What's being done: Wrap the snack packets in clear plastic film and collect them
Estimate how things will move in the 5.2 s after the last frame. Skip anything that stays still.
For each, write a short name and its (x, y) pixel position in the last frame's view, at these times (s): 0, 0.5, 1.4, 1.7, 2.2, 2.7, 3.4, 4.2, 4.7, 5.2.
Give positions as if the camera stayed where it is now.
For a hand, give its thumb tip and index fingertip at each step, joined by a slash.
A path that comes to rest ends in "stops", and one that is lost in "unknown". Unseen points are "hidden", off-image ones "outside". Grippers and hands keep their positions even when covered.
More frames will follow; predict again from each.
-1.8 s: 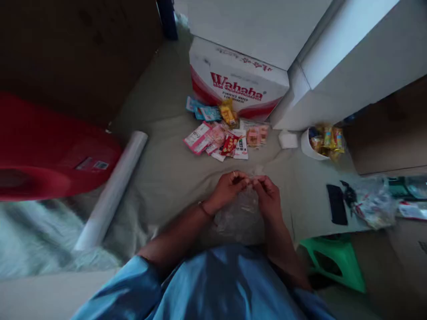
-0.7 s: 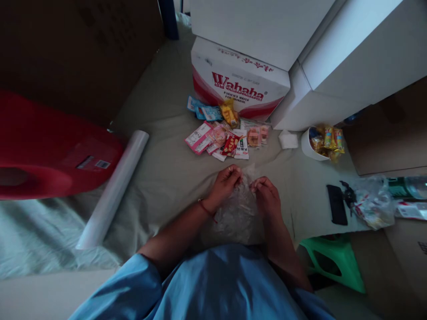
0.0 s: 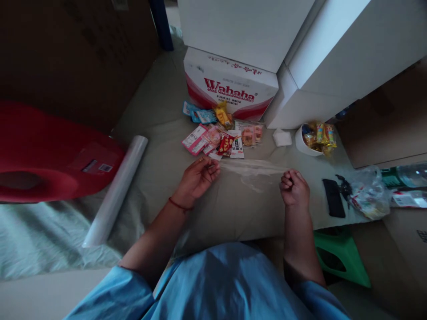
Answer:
clear plastic film sheet: (252, 172) (248, 168) (257, 179) (262, 182) (263, 182) (240, 184) (241, 181) (241, 180) (251, 188) (250, 190)
left hand: (211, 158)/(208, 162) (210, 160)/(206, 163) (234, 176)/(230, 192) (241, 175)/(237, 187) (222, 171)/(224, 181) (207, 183)/(202, 190) (211, 190)/(213, 180) (206, 174)/(205, 182) (218, 195)/(234, 193) (218, 180)/(221, 179)
right hand: (288, 168)/(291, 173) (258, 169)/(267, 159) (250, 207)/(242, 208) (241, 213)/(240, 208) (257, 194)/(254, 199) (268, 188)/(270, 190) (268, 182)/(271, 181) (254, 203)/(247, 203) (261, 223)/(253, 223) unknown

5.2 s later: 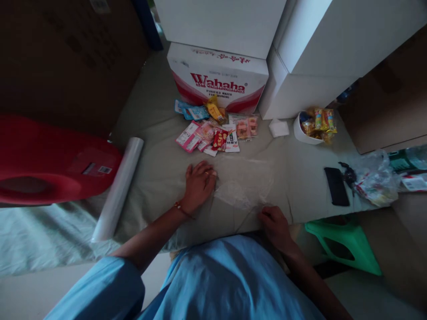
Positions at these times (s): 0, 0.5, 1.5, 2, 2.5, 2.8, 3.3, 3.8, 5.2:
clear plastic film sheet: (244, 183) (249, 186) (239, 185) (228, 192) (236, 191) (237, 189) (221, 188) stops
left hand: (214, 175)/(217, 174) (219, 190)/(218, 172) (212, 210)/(212, 174) (200, 184)/(195, 168) (218, 188)/(218, 174) (220, 190)/(216, 171) (214, 190)/(214, 173) (209, 192)/(216, 176) (218, 201)/(220, 184)

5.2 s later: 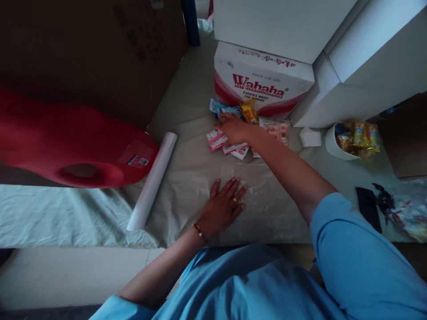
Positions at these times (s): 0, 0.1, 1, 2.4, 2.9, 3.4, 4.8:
clear plastic film sheet: (257, 196) (257, 196) (257, 196) (257, 196) (257, 196) (269, 218) (266, 193)
pink snack packet: (217, 139) (224, 141) (271, 193) (261, 192) (259, 198) (259, 198) (265, 193)
left hand: (243, 206)/(246, 188) (243, 206)/(246, 189) (242, 205)/(244, 185) (241, 201)/(243, 182) (226, 211)/(238, 196) (225, 222)/(230, 221) (256, 201)/(262, 192)
right hand: (227, 148)/(217, 131) (231, 149)/(222, 132) (272, 203)/(270, 182) (260, 204)/(260, 183) (280, 226)/(276, 202) (295, 225)/(290, 226) (263, 180)/(257, 181)

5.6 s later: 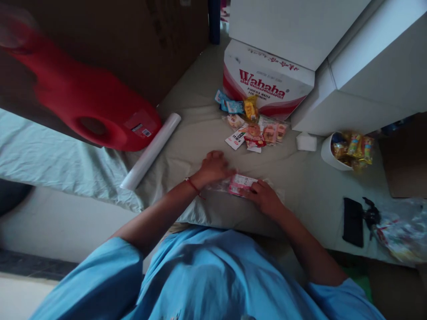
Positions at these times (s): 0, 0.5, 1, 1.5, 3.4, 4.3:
clear plastic film sheet: (239, 185) (247, 184) (258, 191) (265, 195) (245, 184) (258, 193)
pink snack packet: (242, 186) (248, 184) (250, 187) (250, 188) (245, 183) (263, 191)
left hand: (232, 167)/(226, 166) (239, 185)/(240, 187) (244, 201)/(250, 192) (241, 201)/(250, 191) (226, 190)/(228, 180) (253, 188)/(250, 180)
right hand: (250, 195)/(238, 192) (249, 196)/(241, 194) (286, 207)/(281, 208) (286, 194)/(284, 193) (238, 197)/(238, 182) (272, 192)/(270, 178)

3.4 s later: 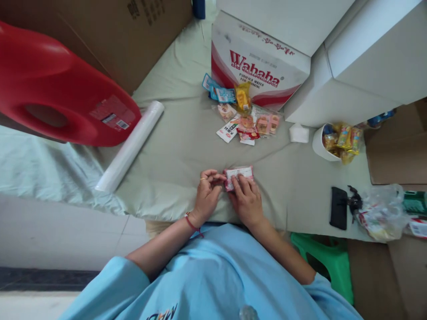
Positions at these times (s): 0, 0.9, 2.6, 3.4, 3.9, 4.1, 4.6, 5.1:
clear plastic film sheet: (238, 178) (258, 186) (301, 140) stops
pink snack packet: (239, 178) (260, 186) (302, 139) stops
white bowl of yellow snacks: (337, 142) (337, 142) (337, 142) (360, 146) (366, 137) (366, 131) stops
folded clear plastic film strip: hidden hidden hidden hidden hidden hidden (286, 127) (276, 157)
left hand: (220, 186)/(222, 176) (248, 183)/(244, 175) (184, 193)/(185, 190) (184, 190)/(185, 189) (185, 190)/(184, 191) (184, 190)/(183, 190) (184, 192)/(185, 189) (205, 186)/(207, 186)
right hand: (232, 192)/(232, 178) (267, 186)/(265, 172) (310, 138)/(305, 140) (347, 158)/(349, 156) (346, 149)/(354, 143) (343, 147)/(351, 137) (296, 128)/(293, 127) (279, 159)/(279, 162)

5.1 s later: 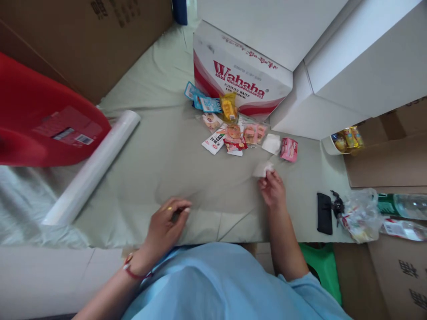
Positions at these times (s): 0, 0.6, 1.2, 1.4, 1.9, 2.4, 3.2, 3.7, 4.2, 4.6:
white bowl of yellow snacks: (342, 141) (342, 141) (342, 141) (342, 141) (341, 143) (336, 151) (331, 152) stops
folded clear plastic film strip: (264, 169) (232, 194) (236, 198) (211, 199) (207, 204) (208, 204) (210, 202) (224, 191) (233, 195) (233, 192)
left hand: (190, 207)/(192, 206) (231, 193)/(225, 197) (224, 199)/(218, 202) (198, 201)/(192, 203) (196, 207)/(193, 207) (197, 207)/(194, 207) (194, 207)/(196, 207) (219, 199)/(212, 205) (227, 205)/(228, 208) (229, 210)/(231, 211)
right hand: (267, 172)/(268, 174) (238, 203)/(236, 204) (274, 190)/(272, 186) (324, 164)/(325, 160) (324, 154)/(333, 148) (326, 163)/(326, 159) (318, 163)/(318, 159) (270, 184)/(268, 182) (236, 198)/(234, 199) (233, 201)/(231, 200)

